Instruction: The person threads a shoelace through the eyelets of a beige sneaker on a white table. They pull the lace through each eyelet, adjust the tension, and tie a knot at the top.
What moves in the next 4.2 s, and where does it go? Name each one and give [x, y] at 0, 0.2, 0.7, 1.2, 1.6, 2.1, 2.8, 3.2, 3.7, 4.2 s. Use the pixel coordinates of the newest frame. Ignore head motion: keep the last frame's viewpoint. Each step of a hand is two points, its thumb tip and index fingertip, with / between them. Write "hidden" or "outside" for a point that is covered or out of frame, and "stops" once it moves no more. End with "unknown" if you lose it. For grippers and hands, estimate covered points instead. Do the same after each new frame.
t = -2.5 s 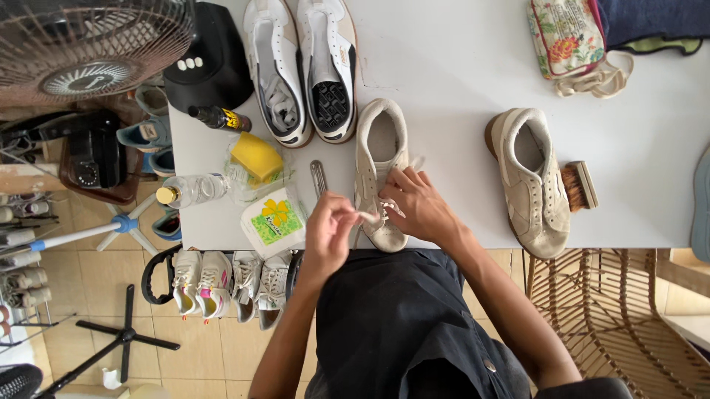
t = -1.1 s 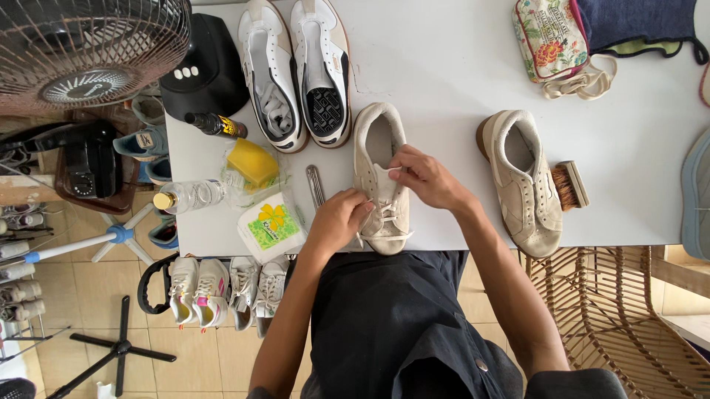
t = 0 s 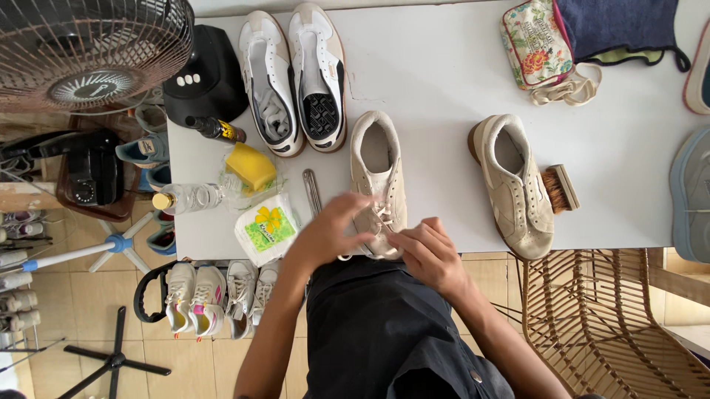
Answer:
beige shoelace: [382, 224] [398, 236] [392, 218] [395, 216] [404, 229] [396, 226] [371, 216] [373, 211] [377, 214] [381, 215]
left hand: [377, 231]/[375, 201] [413, 273]/[415, 244] [341, 212]/[337, 205] [399, 231]/[399, 224] [420, 243]/[421, 237] [408, 232]/[407, 229] [379, 224]/[381, 222] [376, 219]/[374, 219] [368, 210]/[371, 209] [376, 211]/[374, 209]
right hand: [396, 237]/[387, 236] [423, 247]/[420, 249] [445, 216]/[444, 217] [420, 213]/[419, 208] [424, 233]/[418, 228] [414, 229]/[413, 227] [380, 225]/[377, 223] [375, 217]/[374, 211] [379, 186]/[381, 175] [385, 191]/[390, 181]

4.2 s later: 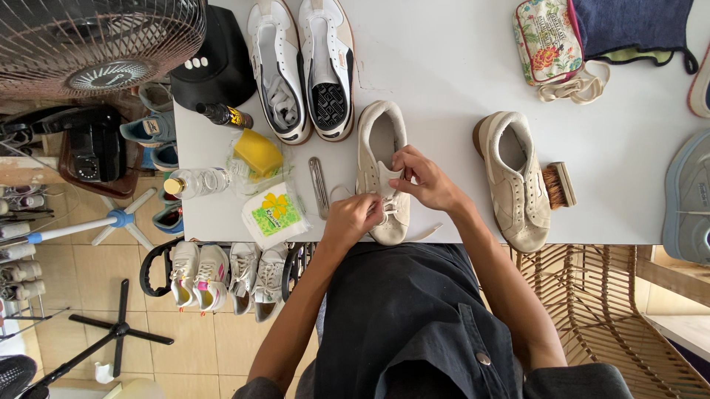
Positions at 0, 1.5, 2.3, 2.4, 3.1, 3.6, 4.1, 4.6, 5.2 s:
beige sneaker: [383, 173] [382, 178] [381, 178] [381, 179] [382, 178] [382, 177] [380, 178] [382, 177] [410, 181]
beige shoelace: [385, 206] [384, 212] [381, 213] [381, 213] [381, 212] [381, 212] [380, 212] [381, 213] [415, 207]
left hand: [380, 202]/[378, 201] [382, 213]/[372, 191] [380, 211]/[376, 191] [372, 204]/[371, 189] [384, 203]/[373, 189] [384, 206]/[372, 188] [375, 206]/[368, 184] [382, 211]/[370, 186] [422, 182]/[393, 194]
right hand: [390, 183]/[395, 174] [393, 205]/[400, 190] [393, 212]/[392, 211] [393, 211]/[393, 210] [392, 204]/[402, 197] [391, 206]/[403, 200] [391, 206]/[400, 203] [393, 208]/[400, 204] [413, 201]/[421, 206]

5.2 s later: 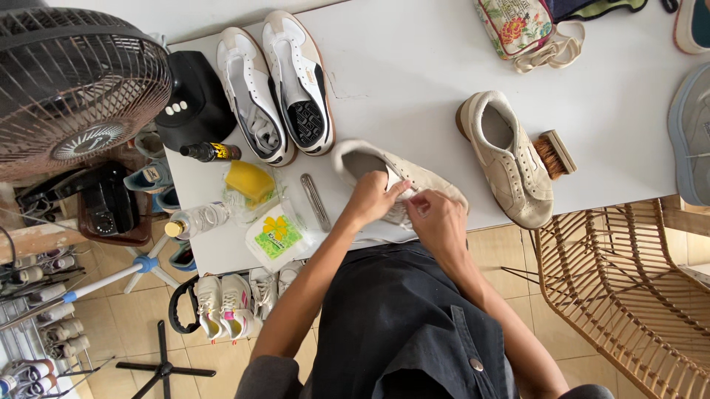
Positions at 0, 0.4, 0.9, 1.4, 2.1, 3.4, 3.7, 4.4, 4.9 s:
beige shoelace: [406, 206] [408, 203] [407, 202] [409, 202] [412, 209] [417, 213] stops
left hand: [408, 180]/[383, 197] [398, 190]/[387, 196] [403, 187]/[383, 192] [404, 184]/[389, 184] [422, 207]/[406, 181] [419, 206]/[403, 194] [422, 206]/[399, 192] [416, 208]/[399, 196] [418, 209]/[400, 199]
right hand: [403, 201]/[412, 204] [406, 198]/[412, 197] [411, 195]/[412, 194] [412, 197]/[412, 193] [418, 198]/[413, 192] [420, 201]/[423, 197] stops

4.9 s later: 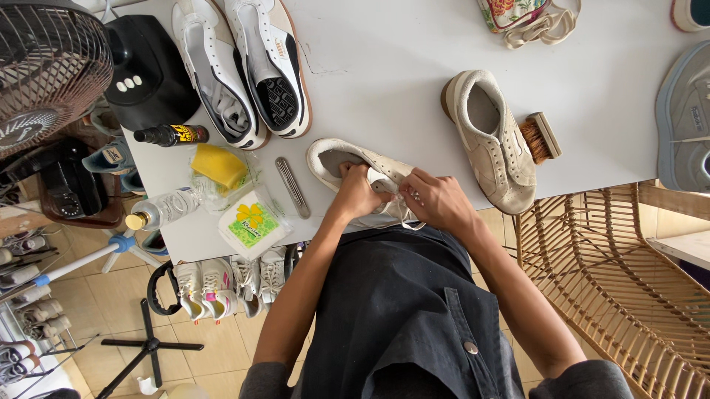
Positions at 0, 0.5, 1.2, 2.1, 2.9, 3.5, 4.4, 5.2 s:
beige sneaker: [377, 177] [375, 179] [371, 177] [362, 182] stops
beige shoelace: [403, 205] [399, 207] [395, 202] [373, 210] [385, 209] [384, 206] [393, 228] [373, 232]
left hand: [399, 197]/[381, 186] [399, 203]/[379, 186] [407, 175]/[368, 178] [372, 237]/[361, 241] [370, 226]/[361, 230] [377, 219]/[371, 224] [383, 253]/[381, 247] [397, 251]/[388, 215]
right hand: [403, 193]/[407, 192] [404, 189]/[410, 187] [397, 185]/[405, 184] [434, 205]/[444, 211] [412, 196]/[421, 210] [402, 190]/[405, 200] [456, 214]/[459, 236] [385, 229]/[385, 220]

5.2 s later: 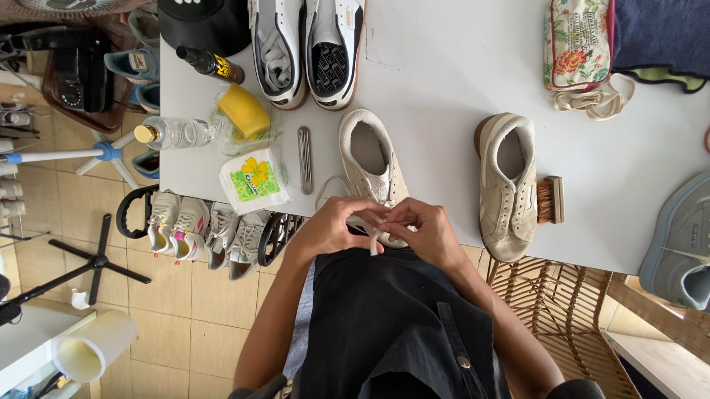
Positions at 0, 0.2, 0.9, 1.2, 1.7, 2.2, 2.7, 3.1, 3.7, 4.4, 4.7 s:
beige shoelace: [373, 227] [372, 220] [375, 205] [380, 202] [386, 200] [388, 194] [389, 195] [391, 195] [392, 197] [395, 199] [409, 192]
left hand: [389, 254]/[392, 217] [374, 234]/[377, 221] [378, 214]/[379, 203] [383, 206]/[382, 203] [387, 187]/[377, 192] [388, 182]/[383, 185] [392, 186]/[390, 185] [392, 187]/[389, 186] [391, 189]/[392, 185] [391, 195]/[385, 183] [393, 200]/[385, 191]
right hand: [384, 229]/[388, 220] [381, 230]/[389, 222] [375, 210]/[373, 204] [384, 204]/[383, 199] [381, 174]/[393, 147] [392, 174]/[401, 155] [393, 174]/[404, 158] [400, 188]/[407, 174] [401, 185]/[402, 185] [416, 192]/[430, 184] [468, 197]/[459, 207]

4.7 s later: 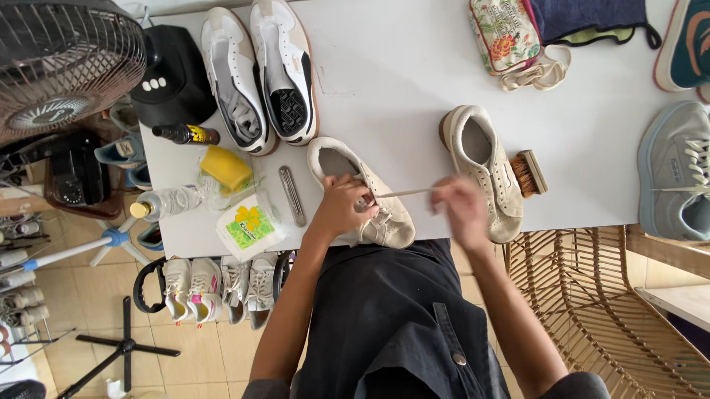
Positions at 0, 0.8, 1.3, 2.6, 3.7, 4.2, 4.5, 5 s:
beige sneaker: [361, 193] [360, 195] [359, 193] [375, 189] [371, 215] stops
beige shoelace: [387, 199] [381, 206] [383, 201] [385, 212] [374, 247] outside [411, 387] [429, 387]
left hand: [377, 210]/[368, 205] [367, 234]/[360, 230] [370, 223]/[366, 223] [401, 184]/[379, 192] [307, 271]/[318, 296] [407, 360]/outside [466, 336]/[442, 273] [483, 353]/[445, 332]
right hand: [439, 188]/[434, 200] [413, 184]/[422, 188] [450, 179]/[451, 166] [389, 212]/[396, 213] [411, 249]/[399, 241] [479, 355]/[480, 329] [547, 257]/[537, 215] [618, 199]/[636, 185]

